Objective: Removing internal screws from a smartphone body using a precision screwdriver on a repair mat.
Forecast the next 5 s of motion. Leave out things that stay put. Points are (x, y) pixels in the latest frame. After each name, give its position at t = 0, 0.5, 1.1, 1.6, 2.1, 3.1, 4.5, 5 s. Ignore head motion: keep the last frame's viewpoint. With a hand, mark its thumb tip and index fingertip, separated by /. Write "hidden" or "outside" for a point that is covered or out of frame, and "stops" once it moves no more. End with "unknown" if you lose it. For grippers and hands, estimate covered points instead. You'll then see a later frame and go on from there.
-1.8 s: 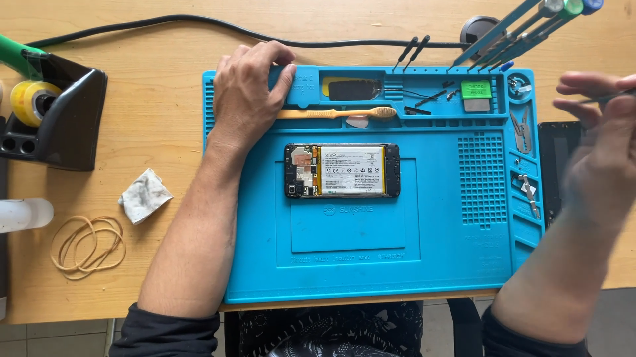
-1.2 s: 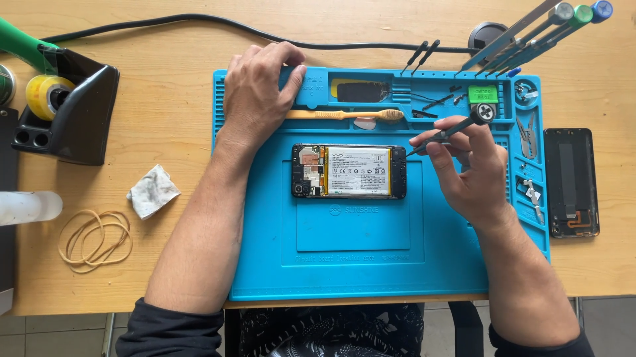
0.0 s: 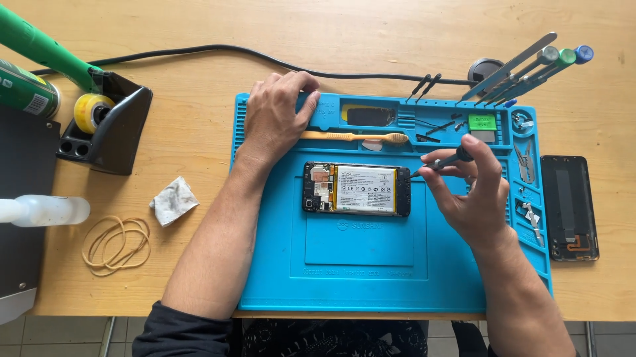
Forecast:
right hand: (425, 170)/(470, 133) (419, 173)/(455, 138) (418, 173)/(458, 140) (422, 174)/(461, 146) (423, 176)/(454, 146) (430, 168)/(460, 138) (422, 167)/(471, 136) (418, 169)/(463, 137)

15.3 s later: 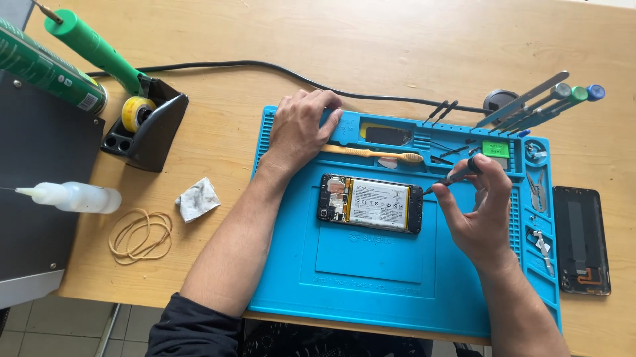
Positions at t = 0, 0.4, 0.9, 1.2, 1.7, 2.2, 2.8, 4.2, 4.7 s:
right hand: (438, 188)/(484, 152) (438, 187)/(483, 149) (437, 189)/(477, 153) (443, 186)/(475, 152) (438, 187)/(478, 153) (439, 188)/(477, 152) (436, 189)/(478, 155) (437, 190)/(483, 148) (434, 193)/(476, 162)

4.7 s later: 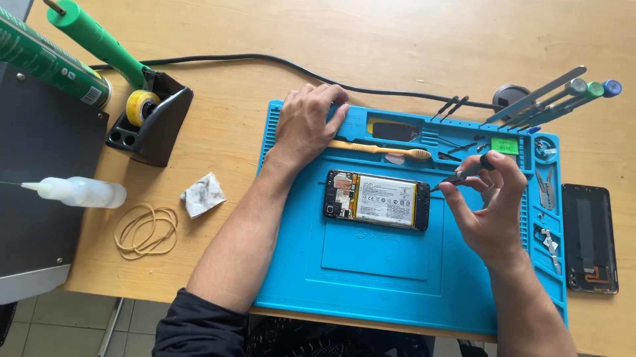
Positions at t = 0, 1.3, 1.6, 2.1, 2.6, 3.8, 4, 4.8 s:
dark gray precision screwdriver: (464, 175) (464, 171) (462, 173) (465, 170) (464, 172) (469, 168) (479, 171) (605, 175)
right hand: (443, 190)/(487, 160) (444, 188)/(490, 146) (446, 186)/(487, 149) (448, 186)/(486, 150) (444, 190)/(486, 152) (444, 190)/(487, 151) (451, 189)/(515, 149) (580, 178)/(591, 170)

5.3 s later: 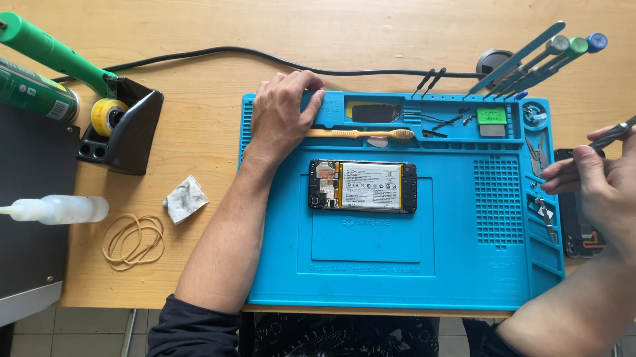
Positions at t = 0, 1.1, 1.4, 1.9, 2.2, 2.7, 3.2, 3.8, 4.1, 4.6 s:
dark gray precision screwdriver: (602, 142) (488, 145) (470, 150) (451, 155) (458, 159) (454, 166) stops
right hand: (583, 146)/(588, 140) (452, 164)/(540, 114) (441, 167)/(512, 126) (429, 175)/(471, 138) (434, 172)/(485, 147) (438, 177)/(479, 162) (434, 181)/(482, 152) (442, 172)/(479, 143) (452, 177)/(488, 141) (447, 183)/(484, 146)

